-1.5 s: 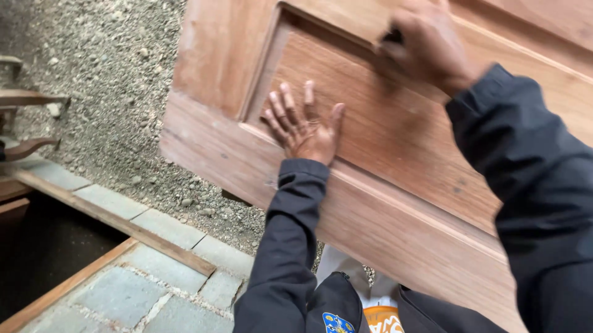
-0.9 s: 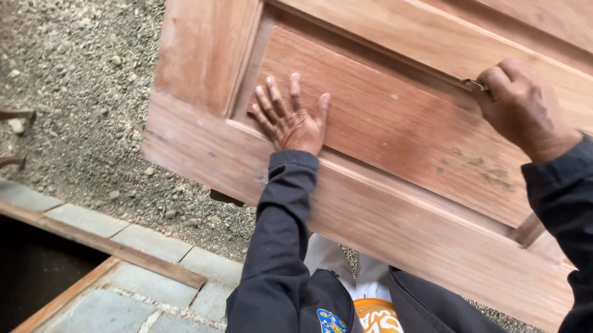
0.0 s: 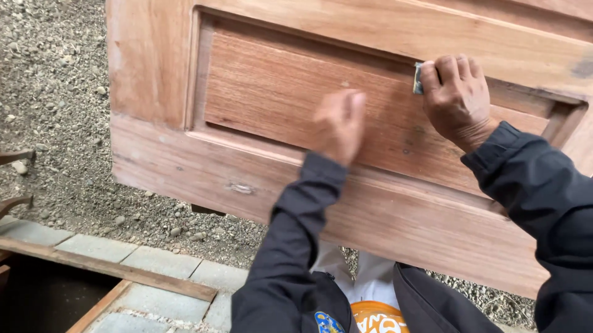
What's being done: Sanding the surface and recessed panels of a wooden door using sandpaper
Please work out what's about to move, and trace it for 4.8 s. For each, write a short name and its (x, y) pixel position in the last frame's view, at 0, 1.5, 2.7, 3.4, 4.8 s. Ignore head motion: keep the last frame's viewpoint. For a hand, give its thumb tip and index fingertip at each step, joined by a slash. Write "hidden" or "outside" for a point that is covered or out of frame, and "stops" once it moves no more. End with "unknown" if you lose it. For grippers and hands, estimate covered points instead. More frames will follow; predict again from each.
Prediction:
folded dark sandpaper: (421, 79) (436, 87) hidden (494, 98) (275, 45)
left hand: (358, 96)/(360, 95) (410, 70)/(410, 86) (229, 66)/(207, 58) (238, 60)/(218, 57) (218, 69)/(214, 61)
right hand: (434, 66)/(430, 69) (476, 80)/(420, 64) unknown

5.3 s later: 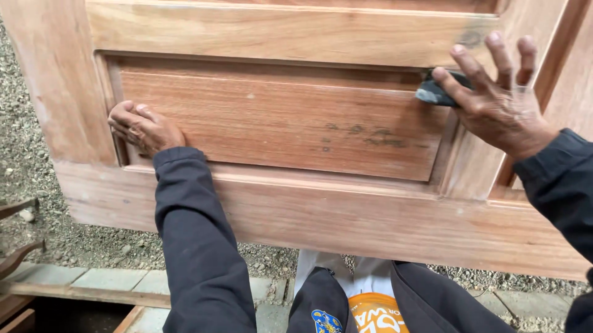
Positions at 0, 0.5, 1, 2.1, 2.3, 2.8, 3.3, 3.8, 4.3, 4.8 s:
folded dark sandpaper: (437, 91) (373, 86) (468, 96) (407, 89) (473, 95) (456, 95) (421, 87) (411, 87) (419, 78) (322, 76)
right hand: (455, 85)/(438, 74) (392, 79)/(373, 70) (473, 96)/(468, 80) (433, 84)/(407, 73) (477, 91)/(473, 79) (473, 94)/(455, 75) (441, 85)/(420, 71) (413, 80)/(414, 78) (411, 84)/(429, 70) (331, 72)/(342, 71)

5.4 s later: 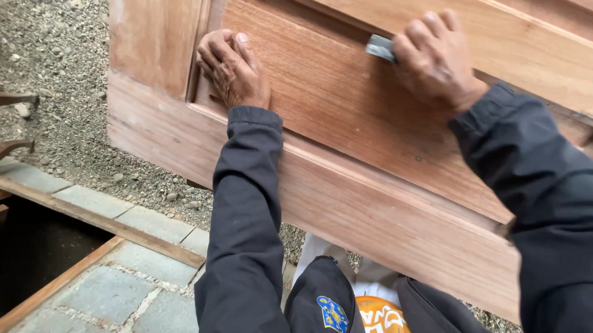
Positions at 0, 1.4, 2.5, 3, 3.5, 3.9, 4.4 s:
folded dark sandpaper: (382, 48) outside (566, 120) outside outside outside (562, 260)
left hand: (237, 37)/(230, 38) (227, 35)/(214, 32) (258, 26)/(228, 4) (509, 105)/(452, 61) outside/(590, 143) (573, 113)/outside outside
right hand: (405, 43)/(410, 49) outside (564, 114)/(585, 137) outside outside outside (553, 249)/(554, 248)

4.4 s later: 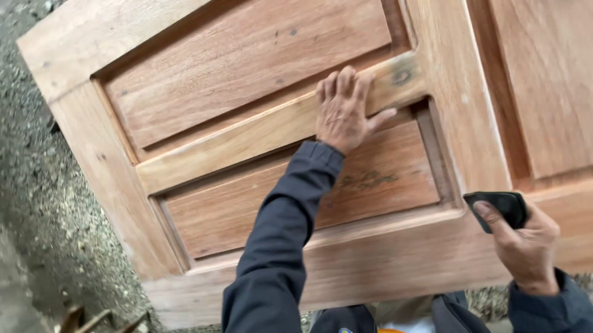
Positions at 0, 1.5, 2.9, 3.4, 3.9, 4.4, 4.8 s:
folded dark sandpaper: (498, 208) (346, 133) (374, 120) (411, 109) (425, 103) (408, 102) (397, 128)
left hand: (395, 113)/(369, 79) (353, 137)/(350, 126) (372, 121)/(373, 117) (398, 106)/(398, 110) (412, 104)/(417, 97) (400, 106)/(406, 92) (385, 122)/(398, 115)
right hand: (481, 205)/(486, 201) (463, 234)/(515, 226) (471, 229)/(520, 224) (471, 226)/(519, 223) (472, 229)/(519, 225) (474, 229)/(522, 225) (476, 230)/(524, 228)

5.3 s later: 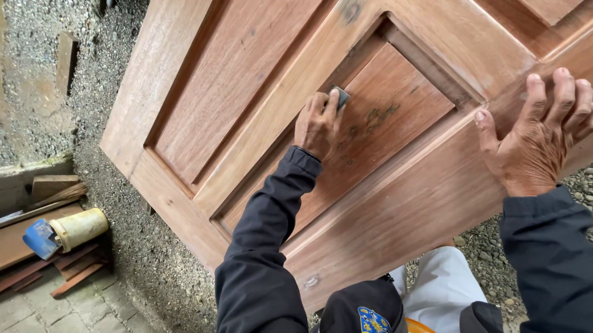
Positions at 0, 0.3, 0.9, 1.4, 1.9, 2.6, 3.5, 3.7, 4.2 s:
folded dark sandpaper: (339, 98) (350, 97) (386, 54) (399, 40) (367, 72) (390, 35) (369, 47) (357, 51) (387, 34)
left hand: (340, 106)/(334, 89) (356, 101)/(349, 79) (370, 62)/(381, 41) (378, 54)/(389, 33) (356, 79)/(369, 59) (385, 47)/(385, 35) (368, 59)/(367, 35) (358, 58)/(350, 63) (373, 40)/(368, 47)

